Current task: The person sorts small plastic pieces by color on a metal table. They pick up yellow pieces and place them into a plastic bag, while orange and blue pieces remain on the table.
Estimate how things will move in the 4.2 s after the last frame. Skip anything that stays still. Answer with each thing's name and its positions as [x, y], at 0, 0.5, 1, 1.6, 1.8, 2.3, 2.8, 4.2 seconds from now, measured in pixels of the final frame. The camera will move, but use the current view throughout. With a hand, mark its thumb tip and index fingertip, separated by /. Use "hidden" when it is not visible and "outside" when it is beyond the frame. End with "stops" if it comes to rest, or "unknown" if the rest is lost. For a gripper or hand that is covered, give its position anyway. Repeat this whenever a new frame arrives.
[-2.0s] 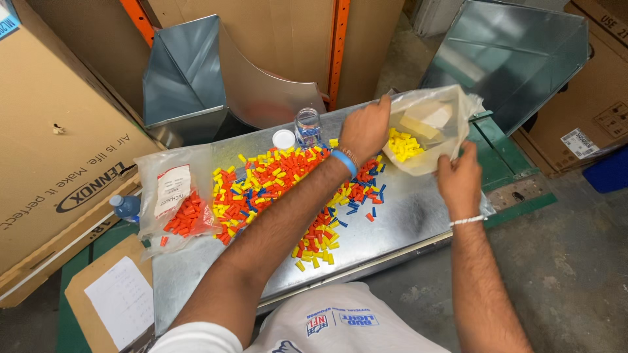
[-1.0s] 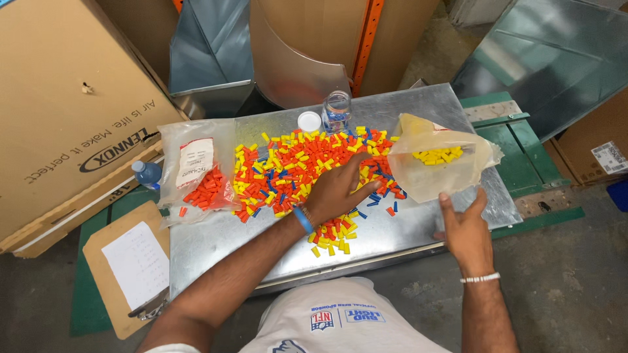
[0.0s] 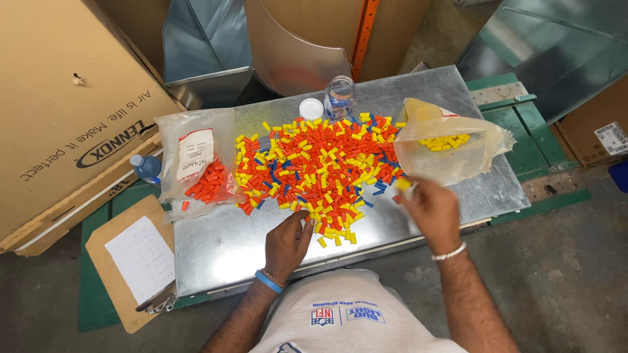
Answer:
yellow plastic piece: hidden hidden hidden hidden hidden [368, 219] [423, 149] hidden
left hand: [312, 221]/[309, 214] [306, 216]/[303, 210] [304, 218]/[303, 213] [304, 216]/[303, 212] stops
right hand: [397, 193]/[412, 198] [367, 230]/[364, 221] [357, 241]/[362, 236] [391, 196]/[393, 186] [358, 226]/[358, 222] [370, 226]/[367, 214] [422, 163]/[436, 144] [396, 185]/[408, 168]

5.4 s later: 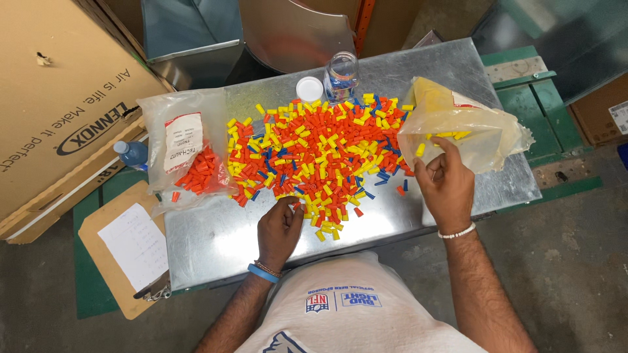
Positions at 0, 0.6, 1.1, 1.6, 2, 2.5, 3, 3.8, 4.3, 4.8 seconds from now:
yellow plastic piece: hidden [335, 234] [366, 201] [425, 151] [425, 151] hidden hidden hidden hidden hidden
yellow plastic piece: [320, 235] [320, 235] [320, 235] [320, 235] [366, 200] [431, 151] hidden hidden hidden hidden
yellow plastic piece: hidden hidden hidden hidden hidden hidden hidden [327, 225] [326, 228] [428, 154]
right hand: [421, 162]/[433, 141] [341, 239]/[331, 226] [366, 211]/[363, 194] [333, 237]/[326, 225] [322, 239]/[316, 237] [436, 155]/[439, 142] [335, 238]/[327, 229] [388, 183]/[392, 171] [330, 231]/[323, 223] [429, 159]/[432, 153]

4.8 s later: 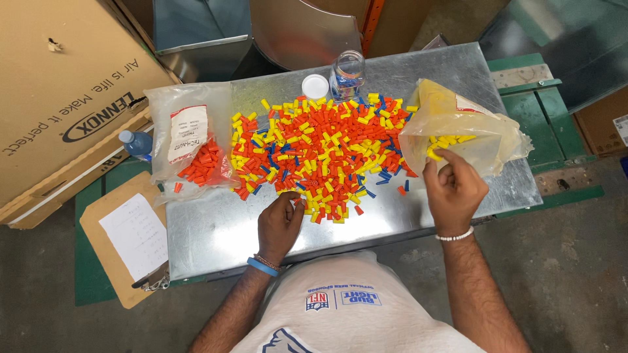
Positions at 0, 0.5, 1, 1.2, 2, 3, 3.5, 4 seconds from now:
left hand: [301, 202]/[300, 198] [302, 201]/[300, 197] [301, 202]/[300, 198] [302, 202]/[300, 199] [301, 204]/[300, 200] [293, 200]/[295, 191] [216, 166]/[213, 152] [298, 202]/[294, 193]
right hand: [433, 159]/[436, 154] [335, 221]/[333, 212] [347, 222]/[343, 215] [351, 224]/[345, 215] [373, 210]/[375, 200] [321, 206]/[315, 188] [370, 193]/[364, 186] [352, 220]/[355, 209]

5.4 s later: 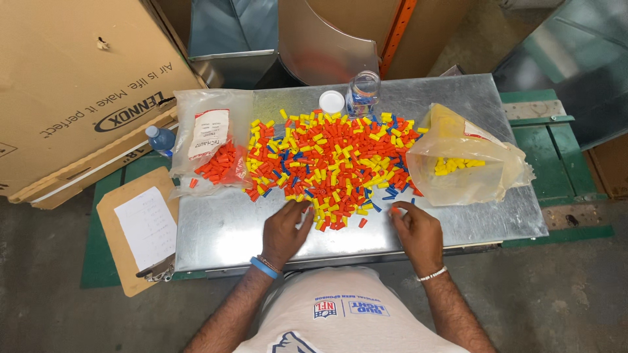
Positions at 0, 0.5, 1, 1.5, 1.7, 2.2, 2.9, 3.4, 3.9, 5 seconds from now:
orange plastic piece: [395, 210] [324, 209] hidden hidden hidden hidden hidden hidden hidden hidden
left hand: [312, 212]/[311, 204] [323, 207]/[323, 200] [232, 166]/[230, 153] [341, 233]/[340, 226] [343, 232]/[339, 227] [293, 191]/[289, 186] [300, 204]/[295, 200] [332, 228]/[334, 212] [268, 184]/[268, 184] [325, 237]/[325, 227]
right hand: [394, 214]/[393, 207] [330, 219]/[330, 193] [347, 215]/[348, 195] [368, 214]/[369, 197] [368, 217]/[367, 200] [365, 226]/[365, 209] [363, 226]/[369, 220] [358, 231]/[363, 225] [335, 224]/[334, 207] [345, 234]/[342, 218]

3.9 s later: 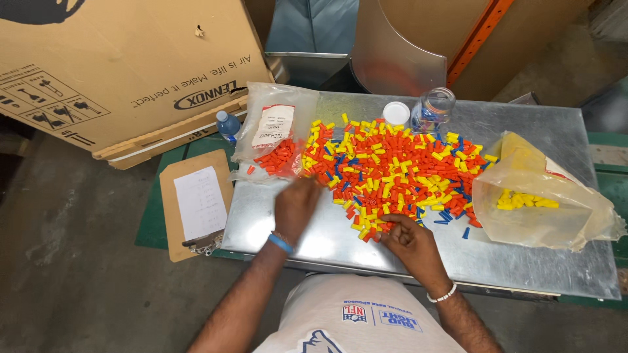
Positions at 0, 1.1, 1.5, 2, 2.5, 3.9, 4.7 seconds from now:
orange plastic piece: hidden hidden [369, 239] [369, 239] [369, 239] [382, 237] hidden
left hand: [321, 184]/[321, 184] [367, 247]/[368, 238] [367, 242]/[363, 237] [290, 155]/[283, 152] [349, 232]/[356, 224] [387, 243]/[378, 236] [293, 166]/[288, 166]
right hand: [380, 236]/[382, 220] [389, 249]/[389, 232] [390, 249]/[388, 232] [386, 251]/[386, 237] [384, 247]/[384, 235] [417, 225]/[414, 216] [403, 228]/[399, 220]

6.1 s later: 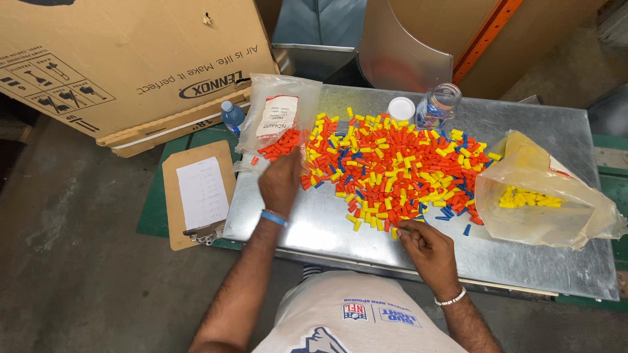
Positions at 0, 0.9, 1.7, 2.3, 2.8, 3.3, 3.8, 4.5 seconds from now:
orange plastic piece: hidden hidden [356, 220] [315, 190] hidden hidden hidden hidden
left hand: [301, 157]/[299, 146] [388, 233]/[389, 224] [365, 216]/[363, 209] [317, 193]/[315, 190] [284, 158]/[281, 153] [402, 246]/[400, 240] [409, 234]/[405, 227] [312, 166]/[310, 168]
right hand: [399, 236]/[399, 225] [406, 235]/[404, 227] [405, 235]/[403, 226] [407, 233]/[404, 225] [430, 228]/[423, 221] [442, 235]/[438, 229] [442, 238]/[439, 230] [425, 233]/[423, 224]

